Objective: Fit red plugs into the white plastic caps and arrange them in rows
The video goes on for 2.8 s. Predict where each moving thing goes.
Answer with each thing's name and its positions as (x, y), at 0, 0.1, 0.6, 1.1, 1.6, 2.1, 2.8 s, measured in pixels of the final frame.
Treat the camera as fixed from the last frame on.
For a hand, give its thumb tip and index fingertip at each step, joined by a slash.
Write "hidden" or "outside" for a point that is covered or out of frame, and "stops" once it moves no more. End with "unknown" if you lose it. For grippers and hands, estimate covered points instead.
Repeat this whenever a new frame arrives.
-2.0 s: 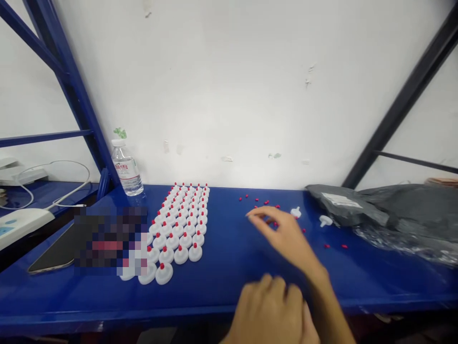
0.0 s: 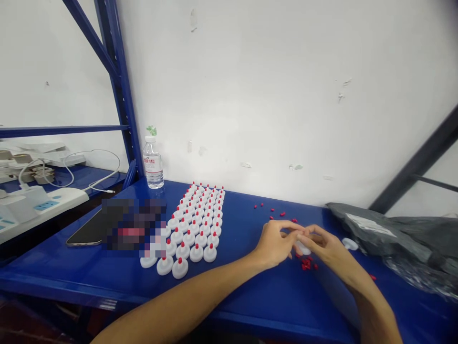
white plastic cap: (303, 247) (305, 246) (302, 240) (304, 238) (309, 235) (308, 238) (301, 232)
left hand: (303, 233)/(308, 232) (303, 234)/(310, 233) (302, 233)/(307, 231) (296, 228)/(302, 224) (303, 234)/(309, 232) (323, 253)/(308, 228) (314, 241)/(310, 234)
right hand: (298, 236)/(306, 242) (299, 235)/(315, 245) (304, 242)/(313, 245) (306, 238)/(311, 235) (313, 235)/(312, 227) (314, 232)/(307, 227) (317, 223)/(303, 223)

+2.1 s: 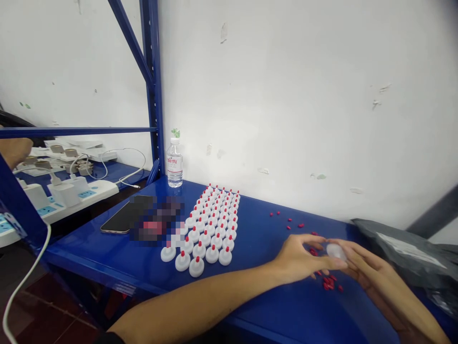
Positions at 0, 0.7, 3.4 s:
white plastic cap: (335, 252) (324, 245) (210, 266)
left hand: (352, 272)/(332, 243) (340, 257)/(335, 249) outside
right hand: (340, 247)/(330, 241) (344, 237)/(326, 236) (321, 239)/(314, 240)

